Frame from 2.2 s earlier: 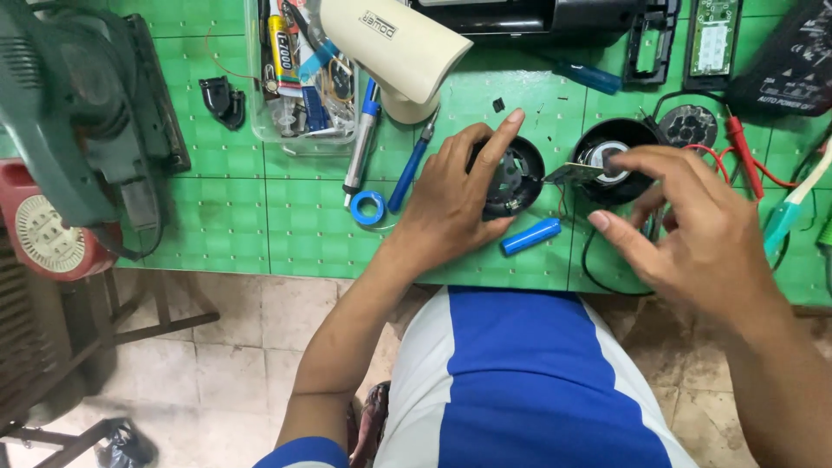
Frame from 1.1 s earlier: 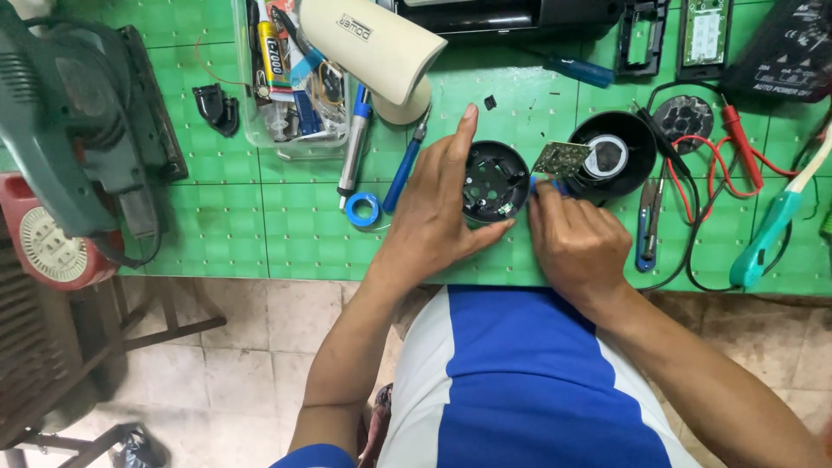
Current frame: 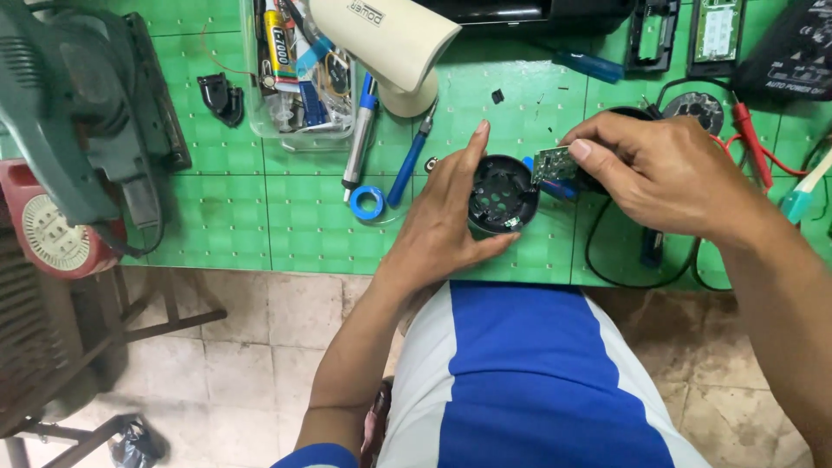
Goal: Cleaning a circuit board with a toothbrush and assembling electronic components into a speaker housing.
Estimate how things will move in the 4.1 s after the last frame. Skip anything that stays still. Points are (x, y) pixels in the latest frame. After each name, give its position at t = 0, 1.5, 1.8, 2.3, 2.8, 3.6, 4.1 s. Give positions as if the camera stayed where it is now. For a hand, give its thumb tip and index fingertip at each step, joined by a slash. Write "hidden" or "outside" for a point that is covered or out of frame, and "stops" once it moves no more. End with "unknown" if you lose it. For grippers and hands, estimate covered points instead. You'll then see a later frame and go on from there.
shallow round black speaker base: (501, 195) (512, 211) (519, 214) (519, 216) (520, 214) (526, 212) (533, 208)
small yellow and green circuit board: (555, 164) (546, 215) (542, 218) (537, 216) (534, 215) (539, 214) (551, 215)
left hand: (517, 235)/(484, 132) (509, 252)/(500, 145) (519, 255)/(500, 152) (523, 252)/(499, 156) (527, 250)/(498, 150) (527, 255)/(506, 147) (524, 249)/(516, 160)
right hand: (581, 150)/(570, 146) (562, 240)/(553, 202) (557, 246)/(556, 195) (548, 244)/(551, 193) (545, 239)/(552, 191) (547, 234)/(558, 180) (555, 235)/(572, 173)

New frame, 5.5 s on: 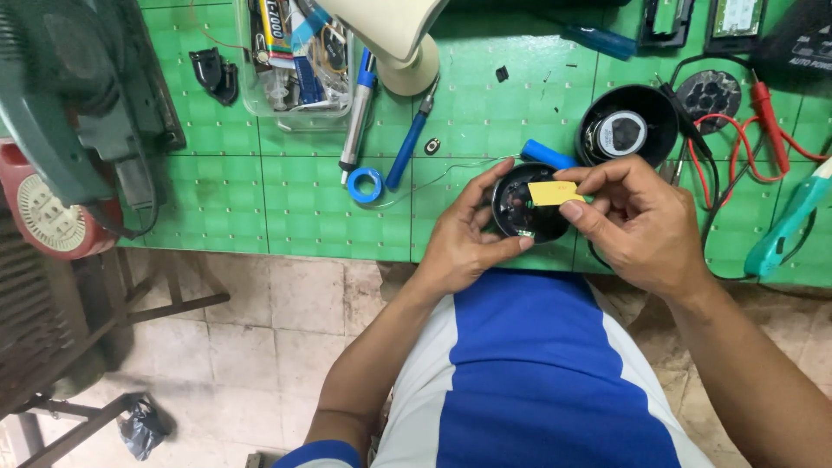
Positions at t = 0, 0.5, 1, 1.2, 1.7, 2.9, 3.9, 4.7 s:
small yellow and green circuit board: (555, 194) (559, 192) (574, 214) (574, 213) (558, 210) (543, 207) (556, 185) (560, 208)
left hand: (530, 242)/(510, 162) (521, 240)/(508, 157) (509, 220)/(515, 163) (505, 212)/(518, 156) (501, 199)/(514, 164) (514, 180)/(530, 162) (523, 167)/(534, 181) (522, 174)/(535, 186)
right hand: (567, 204)/(586, 194) (584, 200)/(589, 191) (600, 232)/(583, 195) (599, 233)/(580, 190) (579, 231)/(572, 180) (552, 234)/(559, 165) (576, 192)/(567, 135) (579, 229)/(574, 154)

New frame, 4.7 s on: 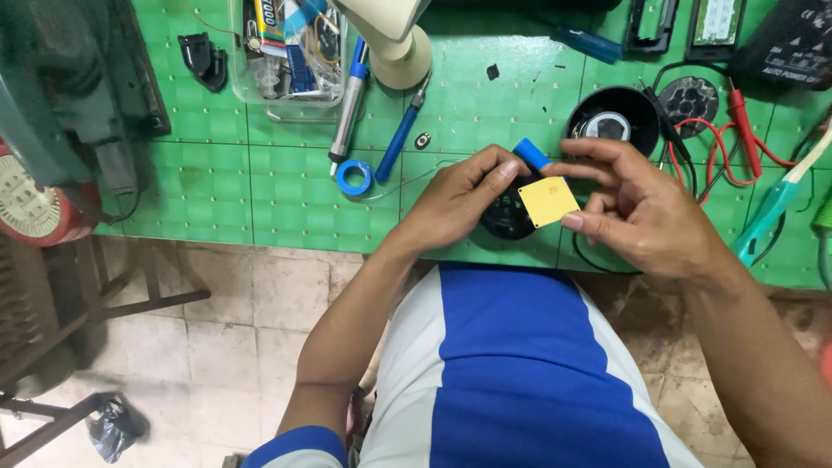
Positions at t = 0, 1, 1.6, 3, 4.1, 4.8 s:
small yellow and green circuit board: (549, 200) (538, 203) (539, 207) (533, 199) stops
blue cylindrical battery: (536, 160) (536, 160) (529, 152) (505, 114) (502, 101) (502, 101)
left hand: (512, 165)/(525, 179) (524, 195)/(518, 195) (526, 200)/(519, 200) (520, 194)/(511, 192) (507, 164)/(507, 194) (479, 201)/(515, 164)
right hand: (567, 221)/(563, 148) (560, 217)/(576, 142) (535, 161)/(545, 129) (517, 114)/(511, 91) (535, 218)/(536, 176) (533, 217)/(552, 195)

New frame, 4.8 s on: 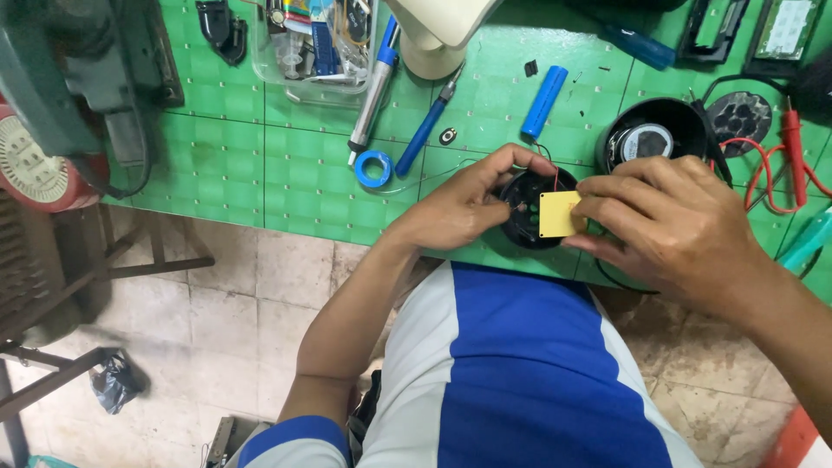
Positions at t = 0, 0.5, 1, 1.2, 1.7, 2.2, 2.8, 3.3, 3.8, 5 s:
shallow round black speaker base: (538, 208) (544, 210) (550, 215) stops
left hand: (507, 208)/(551, 172) (521, 206)/(539, 148) (527, 214)/(543, 173) (528, 212)/(544, 168) (528, 208)/(542, 166) (531, 203)/(551, 168) (534, 202)/(558, 166) (532, 200)/(557, 166) (537, 208)/(556, 165) (546, 211)/(555, 173)
right hand: (563, 231)/(588, 210) (562, 236)/(585, 212) (559, 236)/(574, 217) (557, 235)/(574, 212) (560, 227)/(563, 208) (565, 235)/(563, 215) (572, 227)/(566, 214) (565, 224)/(568, 219) (575, 221)/(560, 222) (583, 218)/(557, 217)

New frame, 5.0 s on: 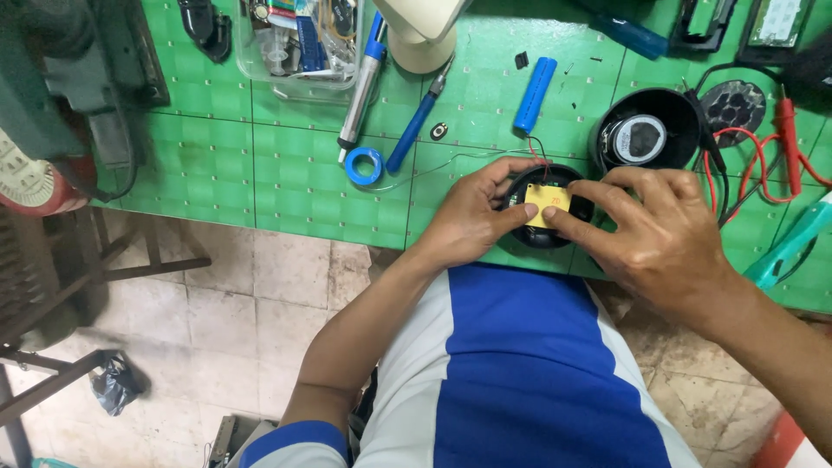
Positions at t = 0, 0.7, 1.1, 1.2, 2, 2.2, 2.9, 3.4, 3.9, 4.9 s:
right hand: (574, 212)/(548, 212) (637, 215)/(644, 192) (600, 210)/(600, 176) (593, 209)/(590, 179) (599, 185)/(607, 187) (598, 188)/(606, 189) (596, 200)/(593, 190) (592, 191)/(594, 193) (593, 195)/(593, 189) (587, 202)/(610, 147)

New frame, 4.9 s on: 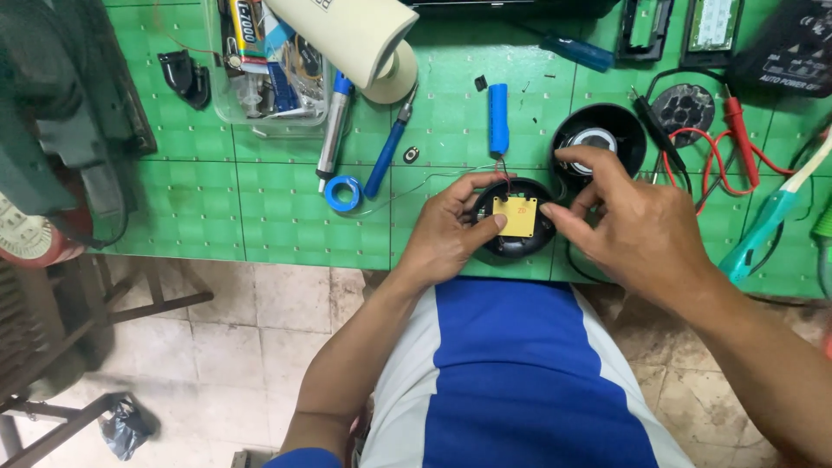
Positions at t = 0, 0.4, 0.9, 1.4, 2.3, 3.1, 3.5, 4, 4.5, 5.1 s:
left hand: (507, 217)/(508, 180) (507, 218)/(507, 181) (507, 218)/(510, 182) (507, 222)/(510, 183) (512, 221)/(508, 180) (515, 219)/(511, 175) (516, 217)/(511, 175) (515, 218)/(509, 175) (522, 206)/(509, 185) (522, 207)/(510, 190)
right hand: (551, 210)/(565, 158) (565, 221)/(570, 174) (545, 203)/(565, 198) (544, 210)/(539, 170) (539, 234)/(554, 171) (544, 223)/(587, 167) (540, 223)/(581, 168) (539, 223)/(578, 168) (539, 226)/(576, 174) (536, 234)/(568, 171)

